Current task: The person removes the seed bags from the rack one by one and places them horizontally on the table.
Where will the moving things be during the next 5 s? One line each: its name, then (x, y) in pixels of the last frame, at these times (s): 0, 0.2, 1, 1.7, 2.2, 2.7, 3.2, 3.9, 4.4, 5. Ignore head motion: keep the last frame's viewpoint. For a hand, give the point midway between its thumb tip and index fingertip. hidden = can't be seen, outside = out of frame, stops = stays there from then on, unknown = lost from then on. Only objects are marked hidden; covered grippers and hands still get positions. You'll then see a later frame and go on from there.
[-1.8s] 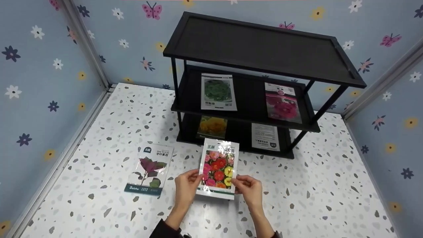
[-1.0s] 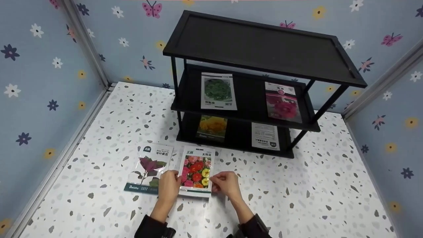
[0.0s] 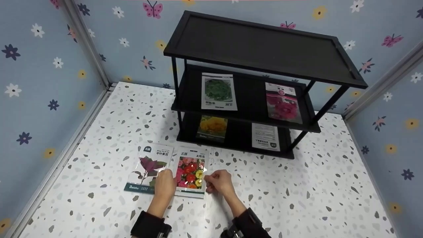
green mint seed bag: (218, 91) (218, 91) (218, 91) (218, 91) (218, 91) (220, 94) (224, 100) (231, 112) (233, 137) (232, 155)
left hand: (169, 174) (169, 174) (191, 142) (206, 102) (206, 96) (203, 93) (204, 102) (208, 122) (210, 148) (208, 164)
right hand: (202, 176) (205, 175) (226, 149) (234, 103) (231, 96) (234, 96) (238, 105) (244, 124) (247, 148) (243, 167)

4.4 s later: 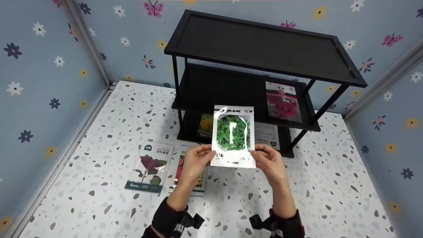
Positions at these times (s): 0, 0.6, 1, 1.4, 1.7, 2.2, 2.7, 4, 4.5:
green mint seed bag: (233, 136) (232, 154) (236, 153) (236, 152) (235, 152) (238, 162) (235, 172) (226, 161) (231, 170)
left hand: (210, 147) (208, 162) (210, 162) (225, 169) (225, 170) (221, 173) (213, 179) (211, 164) (213, 166)
right hand: (247, 147) (243, 165) (245, 167) (243, 167) (241, 167) (251, 164) (255, 169) (244, 168) (251, 169)

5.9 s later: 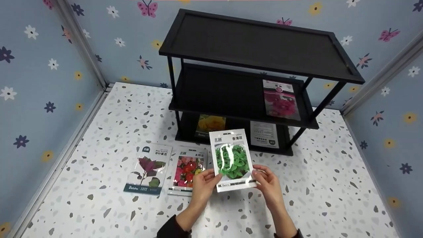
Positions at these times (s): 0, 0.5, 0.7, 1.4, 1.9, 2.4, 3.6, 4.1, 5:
green mint seed bag: (232, 160) (234, 166) (233, 166) (228, 171) (228, 173) (227, 172) (235, 177) stops
left hand: (215, 169) (215, 172) (213, 171) (210, 177) (210, 179) (210, 180) (250, 135) (265, 107) (262, 96)
right hand: (249, 167) (248, 172) (246, 172) (241, 177) (238, 179) (239, 180) (275, 146) (289, 109) (289, 100)

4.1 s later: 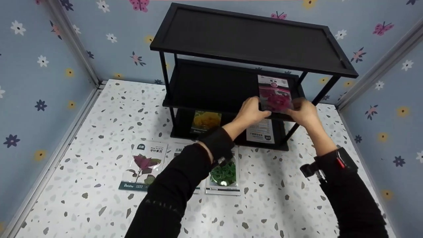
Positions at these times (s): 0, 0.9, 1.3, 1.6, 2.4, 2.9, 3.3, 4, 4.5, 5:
pink hollyhock seed bag: (275, 95) (275, 95) (273, 96) (269, 96) (255, 114) (242, 138) (238, 153) (238, 149) (236, 153) (237, 163)
left hand: (259, 102) (256, 91) (253, 94) (251, 97) (233, 122) (219, 151) (216, 164) (220, 161) (222, 167) (217, 171)
right hand: (284, 104) (284, 95) (282, 98) (278, 99) (268, 118) (254, 145) (249, 158) (247, 157) (245, 160) (255, 155)

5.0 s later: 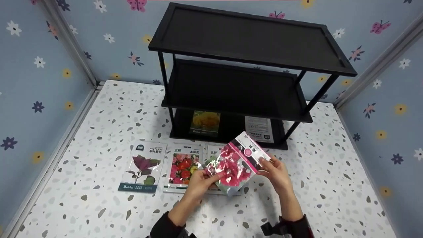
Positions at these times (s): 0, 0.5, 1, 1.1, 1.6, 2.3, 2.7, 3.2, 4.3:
pink hollyhock seed bag: (237, 163) (232, 164) (226, 149) (224, 149) (225, 153) (227, 161) (229, 149) (232, 151) (254, 162)
left hand: (217, 172) (209, 164) (217, 159) (218, 158) (214, 160) (211, 163) (216, 163) (215, 164) (235, 171)
right hand: (255, 155) (255, 159) (247, 157) (245, 158) (244, 160) (251, 163) (250, 163) (251, 163) (266, 173)

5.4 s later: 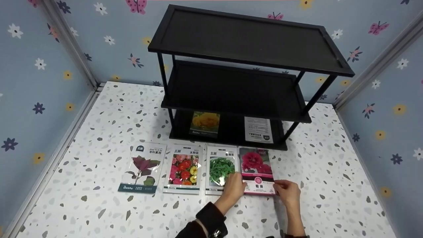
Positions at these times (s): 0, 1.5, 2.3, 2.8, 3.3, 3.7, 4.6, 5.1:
yellow flower seed bag: (205, 122) (205, 122) (205, 122) (205, 122) (207, 123) (207, 124) (220, 132) (240, 147)
left hand: (239, 180) (223, 169) (196, 130) (190, 125) (193, 125) (193, 128) (205, 143) (224, 163)
right hand: (270, 180) (252, 165) (222, 134) (217, 128) (215, 126) (216, 129) (234, 137) (253, 156)

